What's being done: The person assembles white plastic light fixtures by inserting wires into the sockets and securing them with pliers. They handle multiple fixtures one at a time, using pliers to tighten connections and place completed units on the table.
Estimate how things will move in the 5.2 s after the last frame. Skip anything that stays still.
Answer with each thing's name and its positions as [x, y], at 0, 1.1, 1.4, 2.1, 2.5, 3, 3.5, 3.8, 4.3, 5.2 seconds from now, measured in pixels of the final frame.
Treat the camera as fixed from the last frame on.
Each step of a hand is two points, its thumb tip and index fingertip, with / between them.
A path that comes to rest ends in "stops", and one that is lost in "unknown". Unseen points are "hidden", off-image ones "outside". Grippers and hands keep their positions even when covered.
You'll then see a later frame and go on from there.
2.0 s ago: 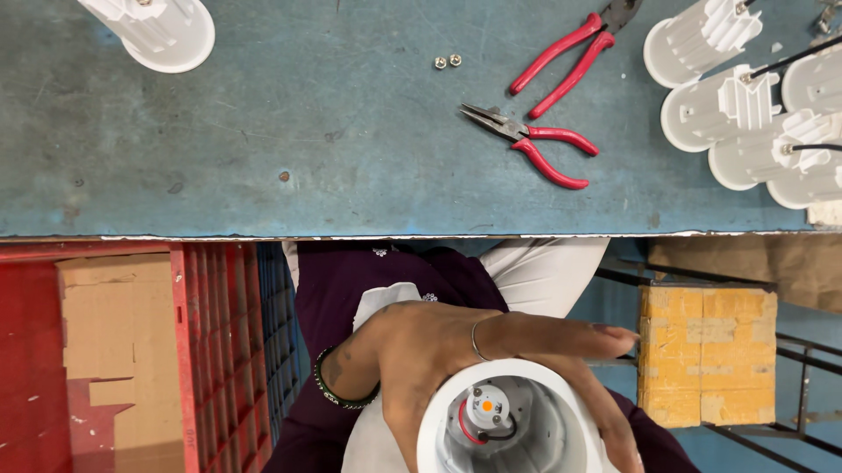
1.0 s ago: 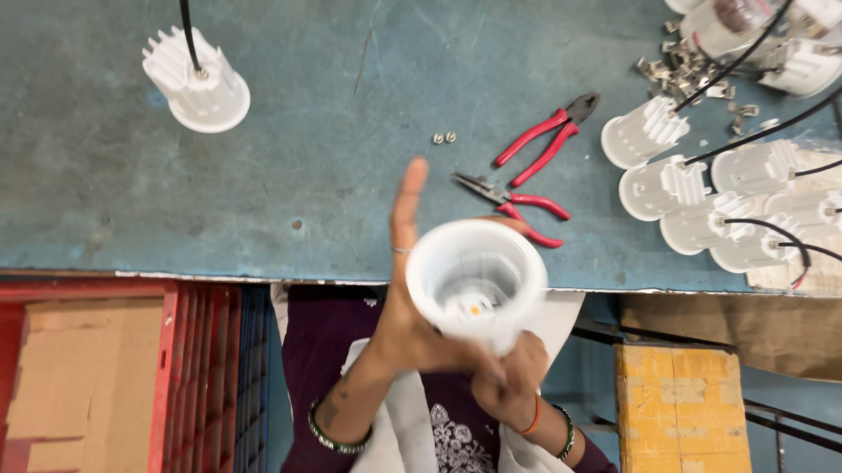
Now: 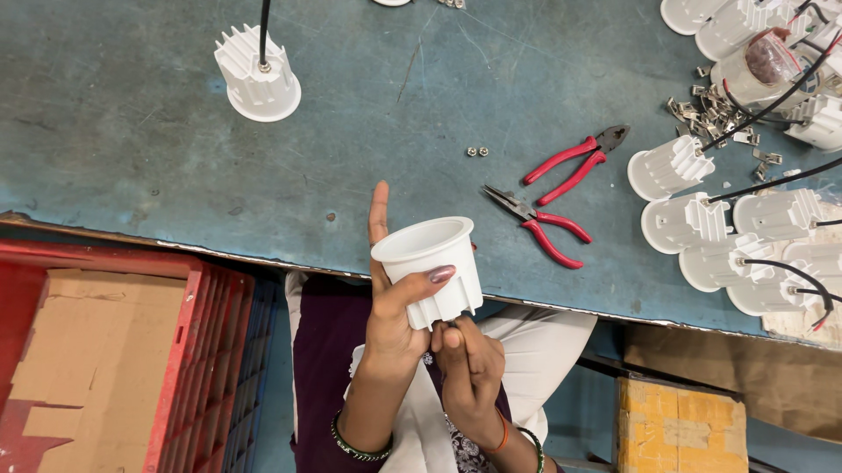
white light fixture with black cable: [430, 271] [411, 284] [469, 341] [483, 358] [487, 362] [491, 362] [485, 273] [494, 246] [468, 223] [480, 229]
left hand: [438, 277]/[382, 184] [415, 298]/[365, 195] [501, 386]/[372, 243] [515, 411]/[411, 271] [518, 408]/[426, 263] [518, 415]/[436, 266] [483, 326]/[468, 212] [500, 292]/[495, 208] [488, 253]/[474, 186] [457, 238]/[472, 222]
right hand: [452, 328]/[441, 351] [434, 344]/[430, 356] [468, 339]/[463, 352] [478, 362]/[473, 366] [488, 366]/[483, 366] [488, 369]/[483, 363] [530, 296]/[531, 285] [527, 265]/[524, 249] [566, 242]/[588, 229] [541, 244]/[557, 220]

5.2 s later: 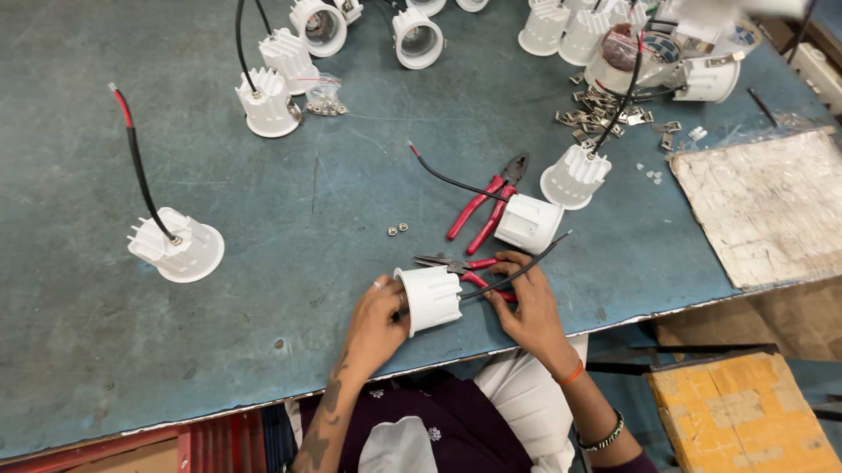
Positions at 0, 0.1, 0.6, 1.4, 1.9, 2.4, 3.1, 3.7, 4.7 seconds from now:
white light fixture with black cable: [429, 298] [435, 295] [458, 301] [446, 299] [444, 299] [440, 301] [442, 301] [410, 325] [398, 331]
red-handled needle-nose pliers: [464, 269] [464, 269] [464, 269] [464, 269] [464, 269] [464, 269] [464, 269] [466, 270] [605, 318]
left hand: [411, 314]/[420, 295] [416, 311]/[427, 296] [456, 315]/[464, 290] [447, 305]/[448, 286] [453, 307]/[451, 290] [445, 307]/[452, 291] [451, 313]/[450, 293] [413, 330]/[417, 311] [400, 336]/[408, 316]
right hand: [489, 293]/[493, 267] [488, 293]/[492, 268] [495, 305]/[490, 272] [483, 303]/[476, 293] [485, 300]/[477, 293] [484, 302]/[476, 280] [483, 317]/[475, 284] [465, 293]/[487, 272] [597, 357]/[574, 339]

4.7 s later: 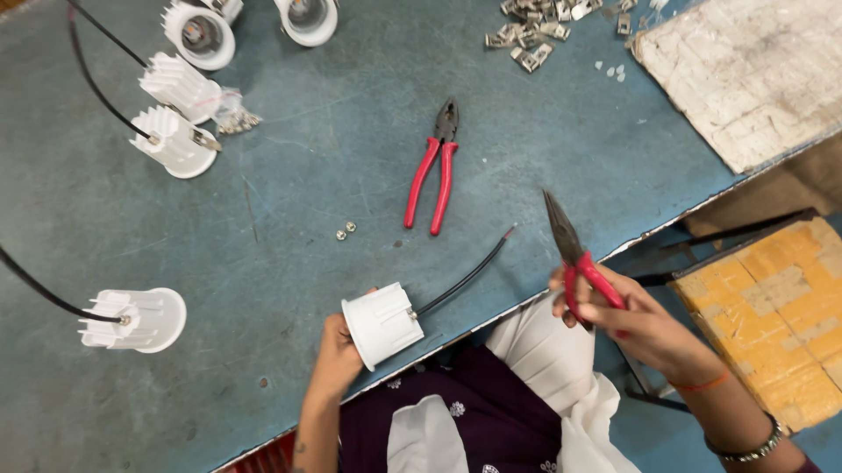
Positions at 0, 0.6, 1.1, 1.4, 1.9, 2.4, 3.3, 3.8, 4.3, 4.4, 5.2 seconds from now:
red-handled needle-nose pliers: [576, 260] [562, 283] [475, 293] [474, 290] [470, 292] [470, 292] [471, 296] [474, 299] [479, 296] [476, 295] [470, 289]
right hand: [581, 301]/[555, 287] [554, 318]/[540, 329] [521, 283]/[522, 268] [520, 281]/[521, 269] [508, 288]/[515, 274] [514, 292]/[513, 275] [506, 295]/[513, 273] [516, 300]/[510, 283] [524, 286]/[524, 265] [521, 287]/[523, 266] [514, 277]/[506, 258]

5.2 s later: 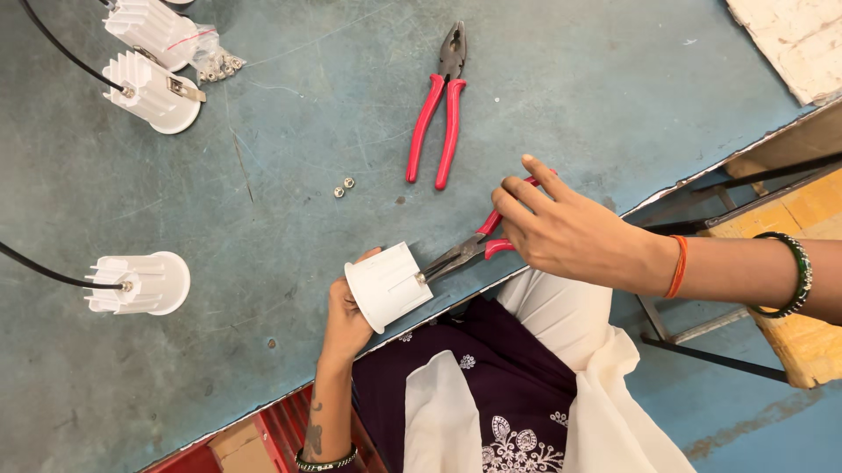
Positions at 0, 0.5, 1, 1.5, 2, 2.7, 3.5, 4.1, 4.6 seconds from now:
left hand: [393, 295]/[383, 254] [395, 294]/[387, 255] [395, 299]/[393, 281] [399, 309]/[398, 291] [398, 313]/[396, 292] [391, 302]/[387, 274] [394, 304]/[382, 268] [394, 306]/[388, 277] [394, 307]/[390, 281]
right hand: [526, 230]/[518, 209] [520, 234]/[516, 217] [507, 238]/[521, 218] [518, 245]/[522, 224] [527, 251]/[523, 236] [520, 240]/[512, 222] [508, 236]/[500, 217] [508, 235]/[498, 216] [502, 246]/[507, 226]

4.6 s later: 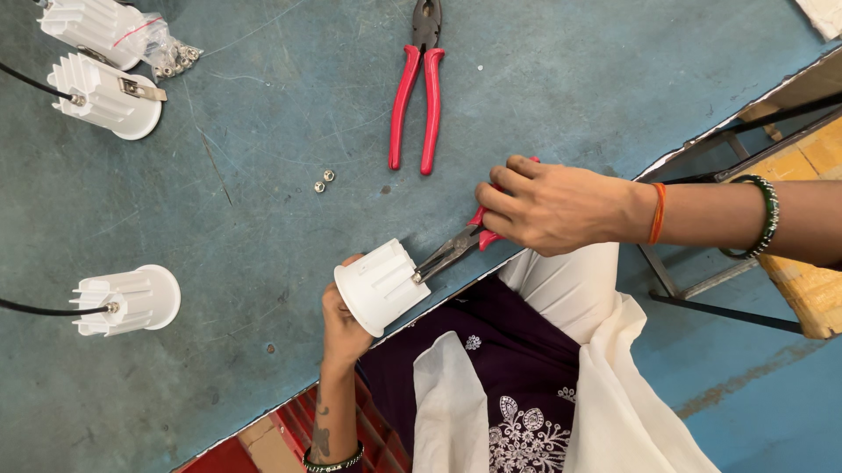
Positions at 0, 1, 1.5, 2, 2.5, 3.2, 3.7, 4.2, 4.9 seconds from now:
left hand: [395, 297]/[388, 272] [393, 307]/[390, 288] [364, 331]/[367, 290] [400, 306]/[397, 296] [398, 300]/[384, 288] [401, 304]/[386, 290] [398, 303]/[381, 285] [398, 309]/[388, 293] [399, 302]/[390, 285]
right hand: [500, 227]/[504, 206] [499, 233]/[509, 207] [503, 235]/[507, 211] [512, 234]/[513, 214] [513, 236]/[507, 216] [516, 234]/[512, 216] [519, 238]/[513, 216] [522, 248]/[509, 233] [536, 236]/[517, 209]

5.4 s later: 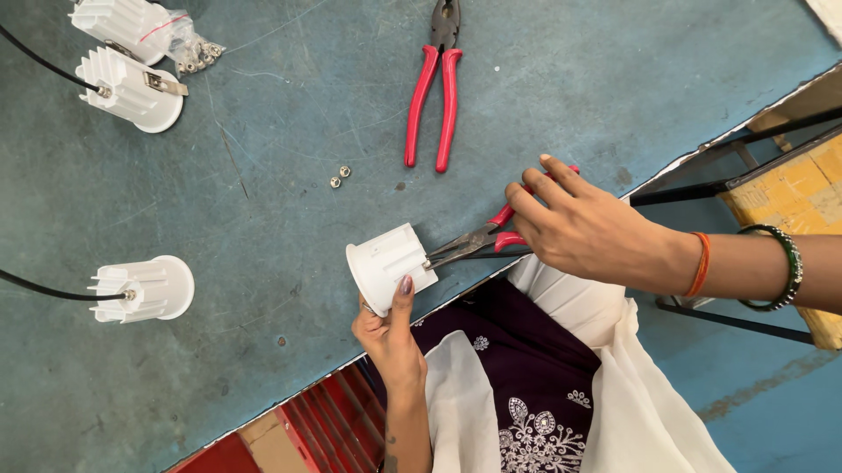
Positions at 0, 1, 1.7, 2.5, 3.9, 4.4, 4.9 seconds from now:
white light fixture with black cable: [391, 268] [390, 269] [389, 270] [386, 274] [382, 259] stops
red-handled needle-nose pliers: [488, 233] [483, 230] [480, 227] [484, 236] [478, 227] [475, 226] [471, 220]
left hand: [406, 285]/[400, 270] [403, 285]/[398, 270] [403, 286]/[396, 271] [406, 292]/[396, 277] [390, 273]/[393, 261] [389, 274]/[392, 262] [381, 263]/[387, 253]
right hand: [541, 227]/[529, 204] [533, 224]/[516, 201] [525, 223]/[519, 210] [531, 231]/[530, 215] [527, 216]/[523, 196] [523, 217]/[518, 196] [518, 206]/[511, 185]

